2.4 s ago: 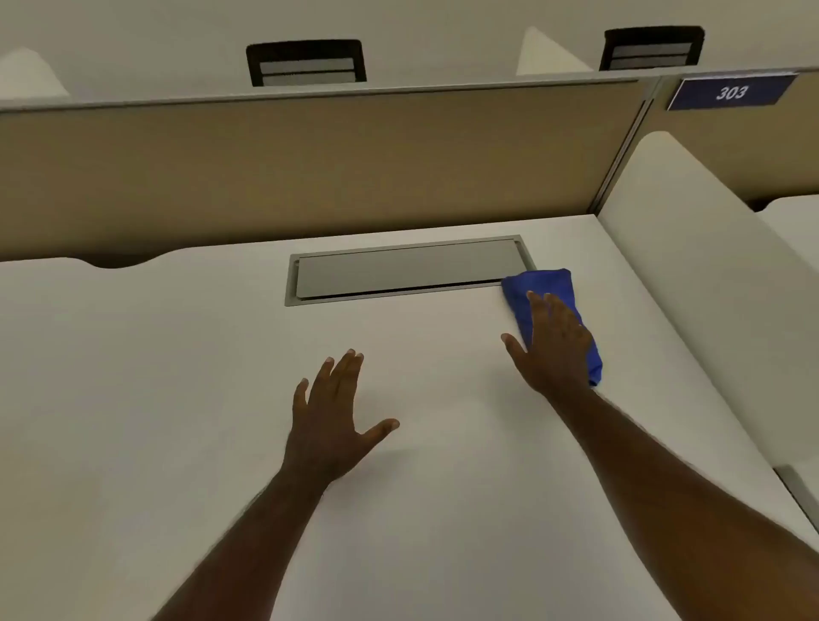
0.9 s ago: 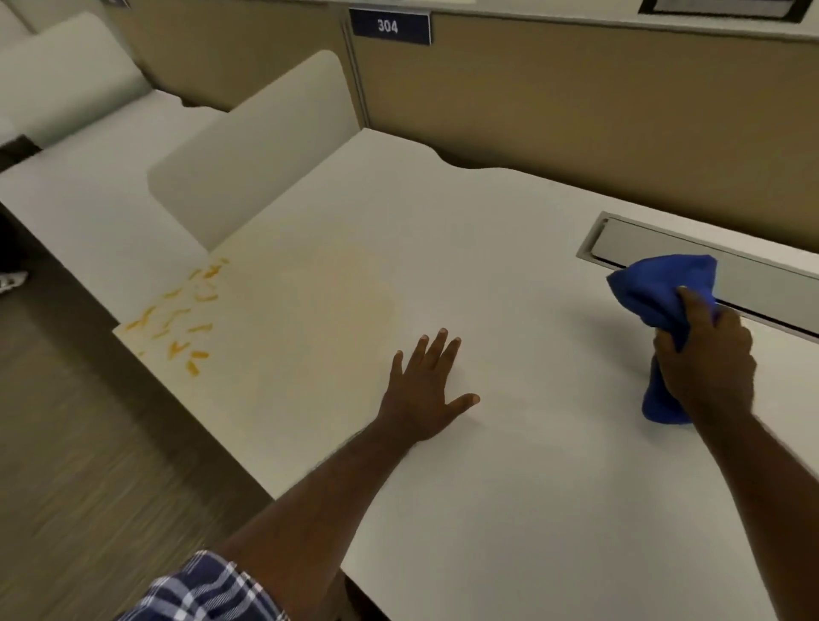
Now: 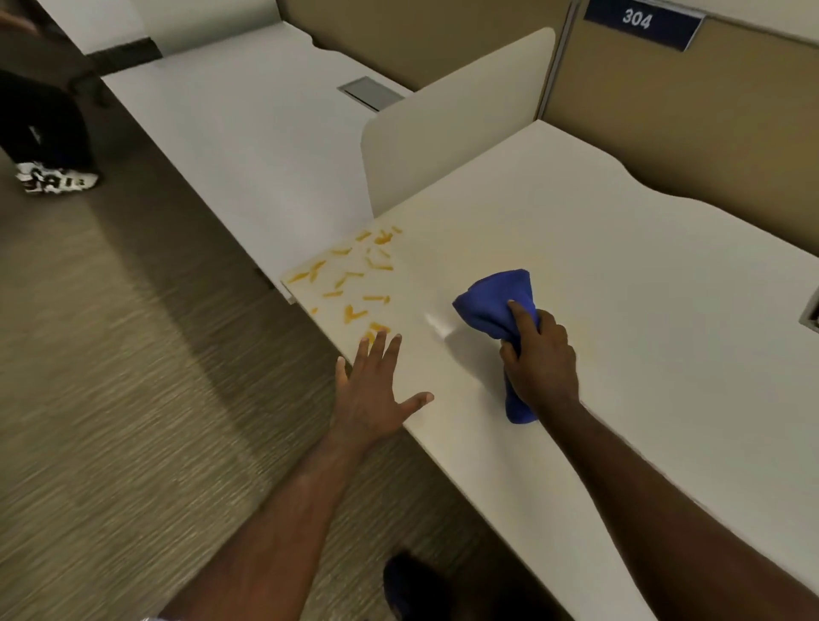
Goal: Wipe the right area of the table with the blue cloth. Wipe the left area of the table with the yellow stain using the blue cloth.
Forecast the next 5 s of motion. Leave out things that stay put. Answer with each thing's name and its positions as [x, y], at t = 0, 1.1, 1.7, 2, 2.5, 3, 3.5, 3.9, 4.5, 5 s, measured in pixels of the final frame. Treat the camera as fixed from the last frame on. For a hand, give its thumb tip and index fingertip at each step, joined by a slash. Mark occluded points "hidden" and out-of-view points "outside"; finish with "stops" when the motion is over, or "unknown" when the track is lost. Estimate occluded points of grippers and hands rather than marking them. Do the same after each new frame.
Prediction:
blue cloth: [507, 330] [421, 335] [402, 324] [413, 334] [372, 346] [373, 359] [380, 368] [372, 362] [352, 351] [341, 341]
left hand: [430, 389]/[393, 333] [400, 408]/[350, 355] [399, 409]/[348, 356] [398, 409]/[348, 358] [342, 387]/[310, 357] [404, 338]/[352, 318] [382, 349]/[342, 341] [375, 347]/[335, 340] [356, 335]/[320, 320] [349, 327]/[313, 315]
right hand: [507, 342]/[515, 305] [387, 340]/[381, 310] [365, 331]/[360, 300] [386, 344]/[374, 316] [335, 354]/[328, 329] [440, 327]/[431, 306] [435, 328]/[429, 305] [432, 334]/[427, 310] [422, 338]/[422, 308] [412, 329]/[414, 298]

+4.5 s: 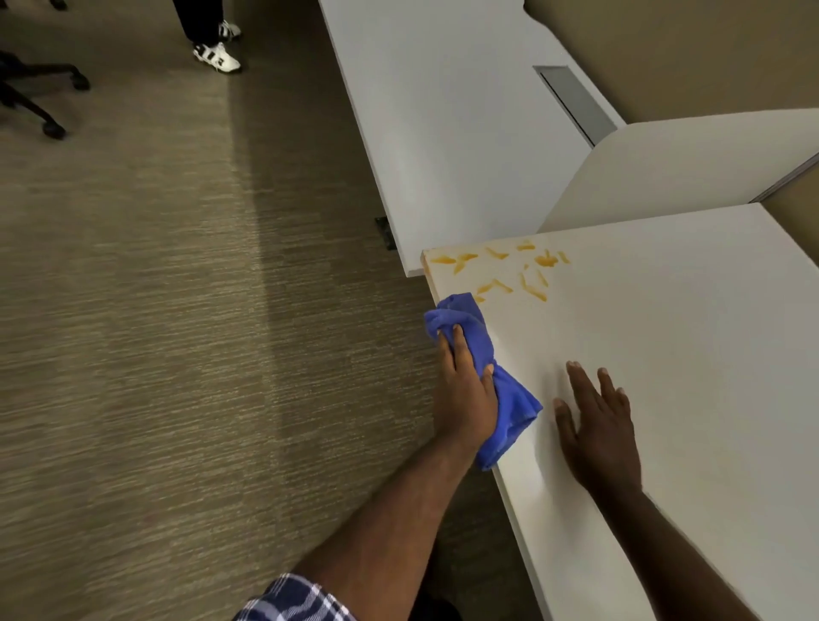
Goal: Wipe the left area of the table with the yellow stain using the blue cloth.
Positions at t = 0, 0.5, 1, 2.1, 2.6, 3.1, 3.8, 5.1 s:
blue cloth: [482, 378] [475, 362] [465, 320] [474, 339] [456, 296] [452, 283] [470, 271] [527, 299]
left hand: [489, 359]/[455, 323] [485, 348]/[449, 314] [476, 307]/[439, 275] [478, 319]/[440, 293] [460, 284]/[428, 259] [448, 262]/[424, 241] [477, 247]/[469, 242] [543, 304]/[551, 275]
right hand: [559, 400]/[572, 365] [552, 384]/[567, 350] [553, 360]/[567, 324] [531, 360]/[531, 329] [531, 354]/[528, 326] [535, 350]/[530, 327] [533, 353]/[527, 326] [567, 312]/[567, 283]

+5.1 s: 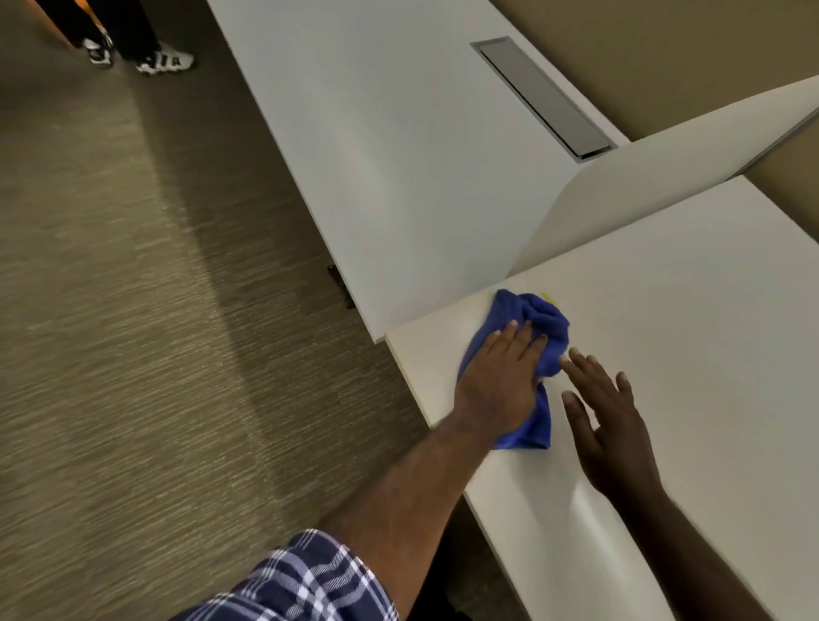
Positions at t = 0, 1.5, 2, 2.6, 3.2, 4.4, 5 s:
blue cloth: [516, 366] [501, 350] [532, 393] [544, 351] [458, 369] [578, 422] [536, 343]
left hand: [535, 372]/[538, 332] [417, 384]/[398, 339] stops
right hand: [567, 397]/[561, 359] [481, 335]/[492, 300] [506, 375]/[529, 340] [512, 316]/[552, 285] [431, 344]/[449, 298] [564, 374]/[614, 360] [514, 303]/[534, 274]

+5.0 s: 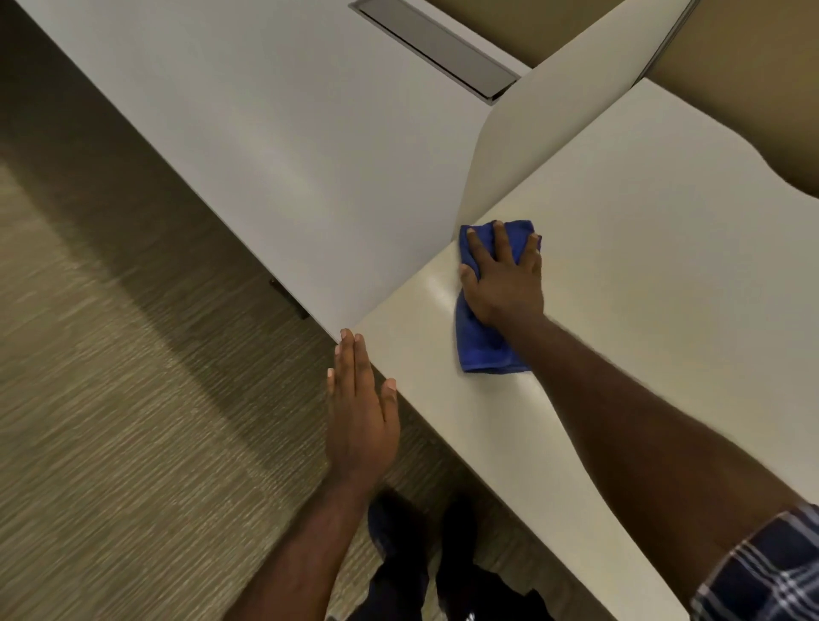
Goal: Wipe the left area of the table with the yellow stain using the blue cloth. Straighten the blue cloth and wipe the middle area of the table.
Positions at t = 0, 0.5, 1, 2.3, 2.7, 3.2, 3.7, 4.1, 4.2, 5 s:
blue cloth: [496, 298] [429, 364] [482, 358] [575, 610] outside outside outside outside outside outside
left hand: [388, 379]/[357, 338] [388, 378]/[347, 335] [387, 378]/[342, 336] [480, 467]/[462, 405] [572, 534]/[602, 487] outside outside outside outside outside
right hand: [464, 265]/[476, 230] [388, 346]/[381, 300] [453, 327]/[464, 284] [539, 588]/[517, 532] outside outside outside outside outside outside

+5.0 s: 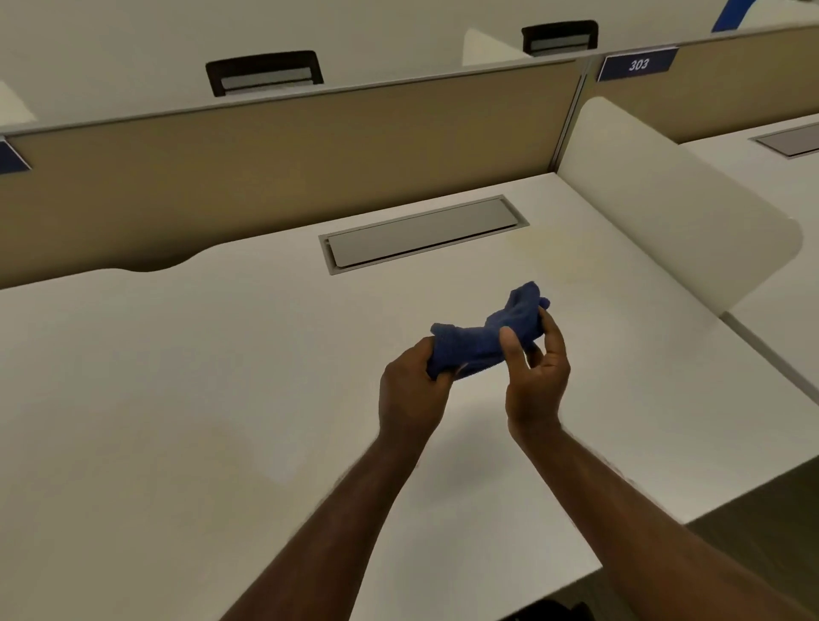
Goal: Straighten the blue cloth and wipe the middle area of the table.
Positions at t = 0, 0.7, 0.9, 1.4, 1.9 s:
blue cloth: [490, 338] [564, 246] [569, 239] [560, 228] [561, 232]
left hand: [452, 359]/[449, 360] [535, 248]/[534, 245] [547, 230]/[547, 224] [545, 234]/[543, 207] [551, 253]/[558, 237]
right hand: [501, 333]/[536, 307] [572, 262]/[598, 245] [579, 255]/[596, 248] [567, 253]/[589, 229] [573, 276]/[573, 248]

